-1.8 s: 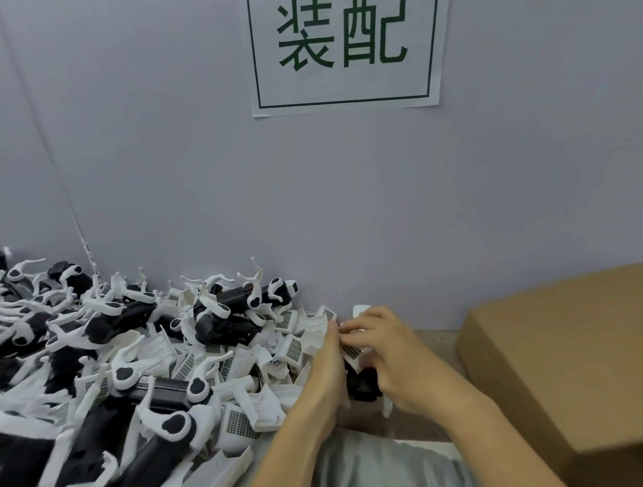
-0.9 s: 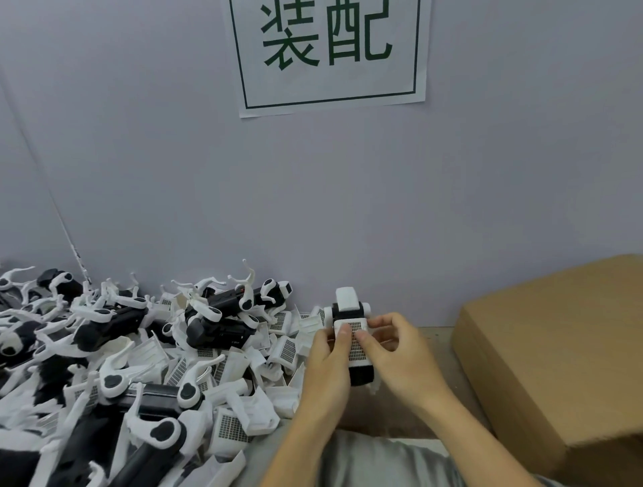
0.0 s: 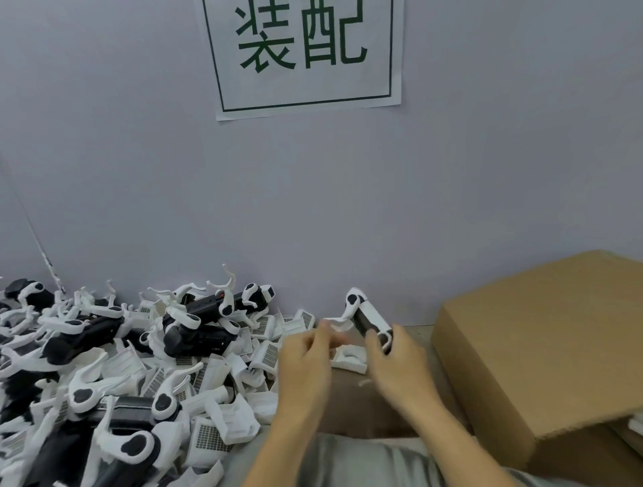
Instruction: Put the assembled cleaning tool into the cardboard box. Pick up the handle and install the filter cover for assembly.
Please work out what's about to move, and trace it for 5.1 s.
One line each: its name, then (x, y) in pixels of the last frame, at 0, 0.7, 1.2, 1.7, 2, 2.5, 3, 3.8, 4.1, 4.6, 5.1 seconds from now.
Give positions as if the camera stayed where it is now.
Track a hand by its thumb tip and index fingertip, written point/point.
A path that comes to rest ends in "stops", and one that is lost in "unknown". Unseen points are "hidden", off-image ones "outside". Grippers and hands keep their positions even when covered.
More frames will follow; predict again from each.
black and white robot dog toy: (204, 307) (204, 307) (206, 308) (321, 272) (341, 345) (323, 337) (376, 355) (305, 346) (312, 346) (310, 345) (306, 348)
left hand: (325, 321)/(353, 340) (340, 348)/(359, 370) unknown
right hand: (368, 334)/(371, 349) (421, 285)/(402, 288) (212, 301)/(235, 279) (364, 264)/(350, 299) (368, 362)/(361, 373) (316, 366)/(325, 346) (363, 317)/(372, 331) (321, 360)/(315, 363) (318, 377)/(317, 361) (316, 369)/(314, 355) (315, 376)/(308, 354)

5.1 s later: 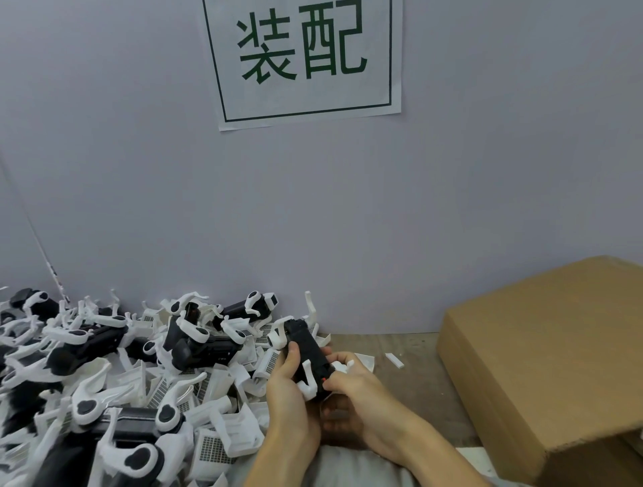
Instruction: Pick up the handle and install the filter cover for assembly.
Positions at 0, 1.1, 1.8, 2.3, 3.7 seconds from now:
black and white robot dog toy: (308, 356) (326, 364) (356, 370) (357, 364) (346, 351)
white grid cover: (364, 362) (395, 391) (353, 372) (356, 375) (346, 350)
left hand: (298, 341)/(318, 342) (346, 349)/(319, 349) (336, 337)/(358, 341) (362, 359)/(354, 345) (335, 341)/(333, 338)
right hand: (318, 386)/(311, 364) (381, 375)/(366, 342) (339, 345)/(342, 320) (348, 331)/(367, 315) (353, 328)/(335, 350)

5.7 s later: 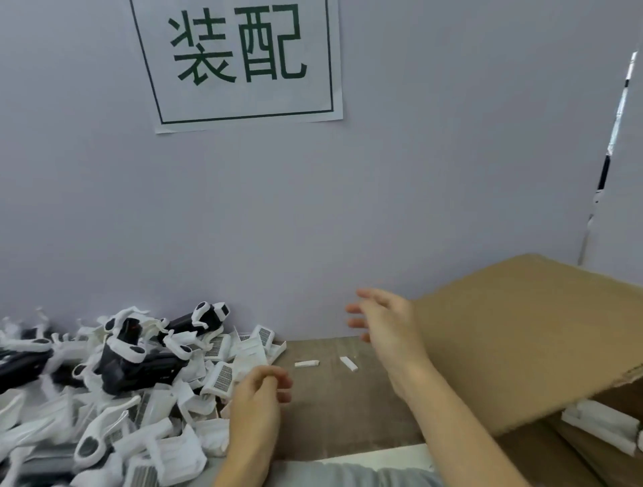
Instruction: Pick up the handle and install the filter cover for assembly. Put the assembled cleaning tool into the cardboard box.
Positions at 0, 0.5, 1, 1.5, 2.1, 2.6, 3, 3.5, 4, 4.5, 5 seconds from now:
black and white robot dog toy: (144, 370) (136, 373) (251, 308) (236, 355) (265, 349) (309, 358) (247, 353) (242, 368) (243, 366) stops
right hand: (363, 302)/(351, 289) (127, 391)/(128, 332) (245, 290)/(256, 303) (246, 375)/(266, 380) (254, 396)/(268, 363) (286, 340)/(303, 341) (261, 346)/(259, 325) (258, 362)/(236, 378) (257, 392)/(239, 369) (248, 390)/(233, 371) (259, 391)/(241, 370)

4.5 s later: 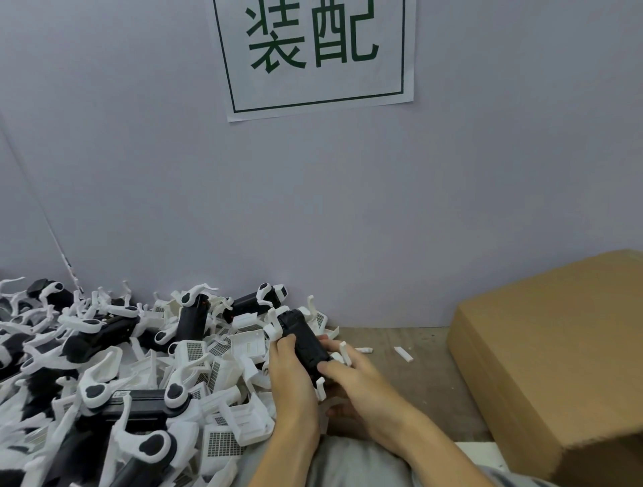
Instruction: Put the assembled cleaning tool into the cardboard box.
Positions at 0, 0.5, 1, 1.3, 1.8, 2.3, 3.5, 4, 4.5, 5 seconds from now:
black and white robot dog toy: (305, 344) (309, 344) (292, 356) (269, 356) (315, 359) (334, 340) (332, 339) (338, 337) (333, 346) (349, 341)
white grid cover: hidden hidden hidden hidden (377, 331) (341, 339) (341, 344) (343, 338) (333, 348) (350, 341)
left hand: (295, 337)/(313, 336) (298, 336)/(324, 337) (297, 320)/(305, 326) (266, 317)/(278, 327) (340, 331)/(335, 349) (321, 332)/(336, 331) (331, 329)/(334, 321) (332, 326)/(338, 322) (325, 324)/(335, 334) (342, 339)/(351, 334)
right hand: (315, 366)/(303, 347) (324, 369)/(307, 347) (356, 344)/(343, 343) (319, 343)/(323, 349) (390, 336)/(389, 341) (330, 349)/(333, 350) (331, 342)/(336, 326) (332, 334)/(343, 315) (338, 333)/(331, 336) (350, 330)/(337, 331)

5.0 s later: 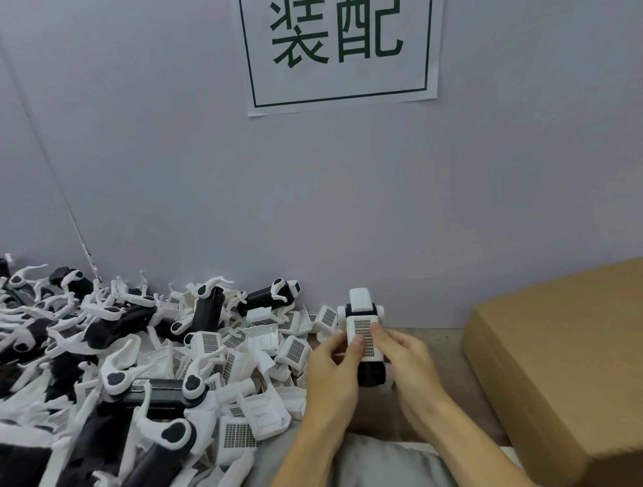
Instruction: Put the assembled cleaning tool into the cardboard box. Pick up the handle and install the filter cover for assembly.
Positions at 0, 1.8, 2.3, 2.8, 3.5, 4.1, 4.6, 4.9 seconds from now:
black and white robot dog toy: (365, 338) hidden (490, 349) (422, 365) outside hidden hidden hidden
white grid cover: (365, 338) hidden hidden hidden outside hidden hidden hidden
black and white robot dog toy: (267, 297) (263, 297) (320, 304) (314, 333) (317, 336) (354, 336) (357, 336) (382, 346)
right hand: (365, 328)/(352, 328) (271, 301)/(280, 299) (355, 268)/(339, 274) (397, 383)/(421, 362) (469, 288)/(456, 298) (361, 333)/(350, 310) (356, 368)/(349, 347) (375, 342)/(370, 317)

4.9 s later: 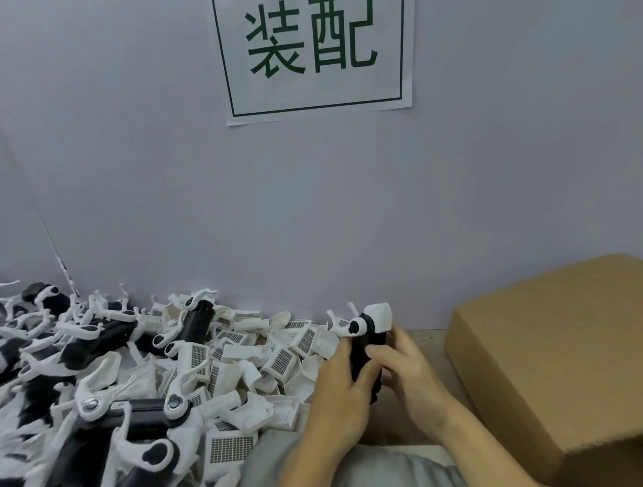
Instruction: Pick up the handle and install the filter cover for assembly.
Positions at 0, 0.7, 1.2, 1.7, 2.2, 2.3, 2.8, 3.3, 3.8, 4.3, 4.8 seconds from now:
black and white robot dog toy: (366, 351) (329, 344) (315, 349) (326, 355) (326, 355) (326, 355) (327, 352) (271, 332) (319, 353) (328, 349) (339, 342)
white grid cover: hidden hidden hidden hidden hidden hidden hidden (311, 419) (392, 337) (333, 342) (337, 342)
left hand: (377, 356)/(380, 343) (315, 337)/(333, 341) (292, 324)/(333, 337) (298, 331)/(347, 334) (299, 335)/(332, 351) (299, 336)/(332, 351) (299, 335)/(335, 346) (260, 306)/(277, 305) (334, 320)/(335, 345) (321, 321)/(344, 335) (335, 315)/(349, 323)
right hand: (358, 348)/(353, 323) (359, 329)/(359, 324) (330, 368)/(323, 364) (336, 389)/(333, 368) (338, 387)/(323, 363) (330, 379)/(323, 363) (337, 386)/(323, 360) (314, 415)/(325, 423) (401, 328)/(404, 329) (336, 371)/(313, 357) (342, 338)/(342, 331)

